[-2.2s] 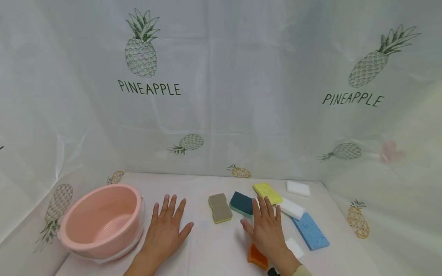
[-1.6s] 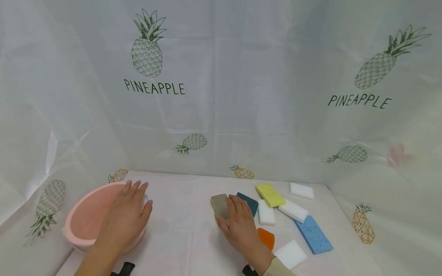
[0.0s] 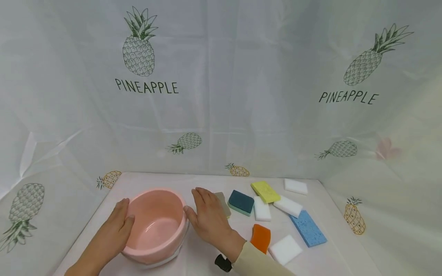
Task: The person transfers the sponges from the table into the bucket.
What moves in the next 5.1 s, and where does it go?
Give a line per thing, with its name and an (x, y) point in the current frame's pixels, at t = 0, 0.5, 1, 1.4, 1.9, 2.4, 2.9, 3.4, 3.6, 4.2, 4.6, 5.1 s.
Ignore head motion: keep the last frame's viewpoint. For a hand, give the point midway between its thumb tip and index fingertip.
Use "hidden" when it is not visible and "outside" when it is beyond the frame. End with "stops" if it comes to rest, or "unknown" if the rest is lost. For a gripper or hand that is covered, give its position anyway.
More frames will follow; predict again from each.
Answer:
pink plastic bucket: (155, 226) (191, 227) (208, 227) (208, 227) (197, 229) stops
yellow sponge: (265, 192) (265, 192) (265, 192) (265, 192) (265, 192) (265, 192) (265, 192) (265, 192) (264, 189) (264, 186) (263, 186) (257, 183)
left hand: (127, 208) (167, 207) (187, 208) (183, 212) (175, 211) unknown
right hand: (189, 201) (210, 205) (228, 207) (229, 208) (220, 207) (252, 192) (269, 190) (271, 197) (272, 199) (272, 197) (271, 194) (267, 189)

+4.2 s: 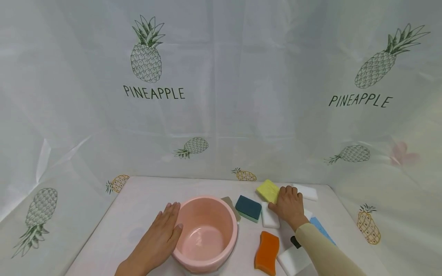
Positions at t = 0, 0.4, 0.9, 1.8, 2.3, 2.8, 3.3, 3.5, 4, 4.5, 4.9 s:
yellow sponge: (271, 192) (271, 192) (265, 189) (234, 192) (208, 211) (200, 225) (197, 230) (197, 230) (204, 246) stops
right hand: (280, 203) (279, 199) (275, 194) (246, 197) (219, 216) (208, 228) (204, 232) (204, 232) (207, 225) (253, 207) (296, 211)

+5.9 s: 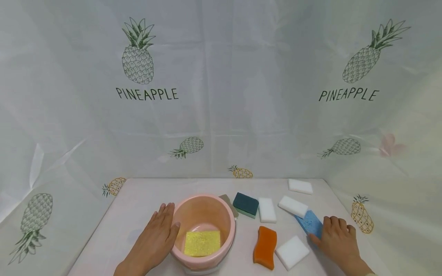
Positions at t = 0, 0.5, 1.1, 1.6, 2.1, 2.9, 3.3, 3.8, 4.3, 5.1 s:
blue sponge: (312, 228) (313, 227) (314, 228) (325, 218) (327, 204) (300, 186) (283, 182) (258, 181) (240, 182) (207, 198)
white rectangular sponge: (293, 206) (293, 206) (293, 206) (298, 204) (297, 201) (284, 196) stops
right hand: (324, 236) (326, 241) (327, 241) (339, 232) (344, 216) (317, 191) (299, 186) (272, 185) (253, 185) (220, 201)

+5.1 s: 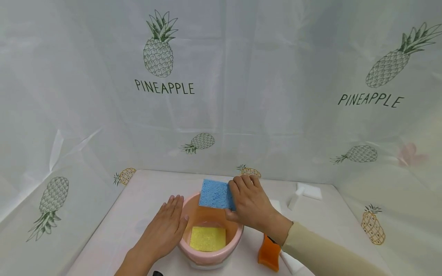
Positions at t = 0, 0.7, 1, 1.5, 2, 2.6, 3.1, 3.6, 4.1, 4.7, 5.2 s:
blue sponge: (220, 195) (208, 219) (207, 223) (206, 223) (211, 234) stops
dark green scouring sponge: (254, 204) (254, 204) (254, 204) (254, 204) (254, 204) (254, 204) (254, 204) (253, 203) (252, 203) (254, 201) (256, 195)
right hand: (230, 199) (216, 222) (214, 225) (213, 227) (218, 219) (258, 196) (260, 205) (259, 208) (259, 209) (260, 207) (262, 201)

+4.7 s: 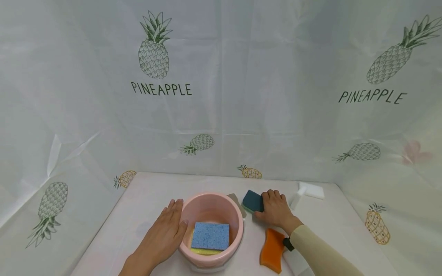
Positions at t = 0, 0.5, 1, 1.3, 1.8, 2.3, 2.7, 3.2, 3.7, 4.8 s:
dark green scouring sponge: (254, 202) (256, 196) (256, 192) (255, 189) (250, 186) (237, 186) (224, 195) (211, 210) (208, 217) (209, 231)
right hand: (261, 208) (263, 202) (264, 197) (263, 194) (258, 189) (245, 191) (230, 201) (218, 216) (214, 222) (214, 222)

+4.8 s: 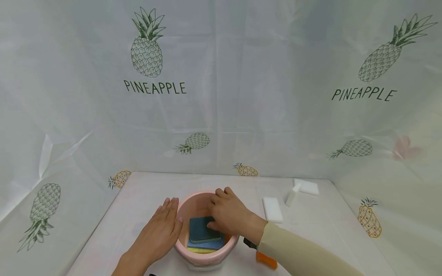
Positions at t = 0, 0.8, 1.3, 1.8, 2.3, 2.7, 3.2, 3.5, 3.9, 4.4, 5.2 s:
pink plastic bucket: (207, 230) (207, 230) (207, 230) (207, 230) (207, 230) (207, 230) (207, 230) (207, 230) (207, 230) (212, 228) (215, 227)
gray and yellow scouring sponge: (232, 200) (232, 200) (232, 200) (232, 198) (239, 199) (239, 198) (240, 198) (241, 195) (243, 189) (248, 180) (229, 183)
right hand: (210, 220) (241, 198) (236, 210) (240, 209) (251, 204) (248, 201) (248, 204) (250, 202) (255, 196) (260, 186) (241, 188)

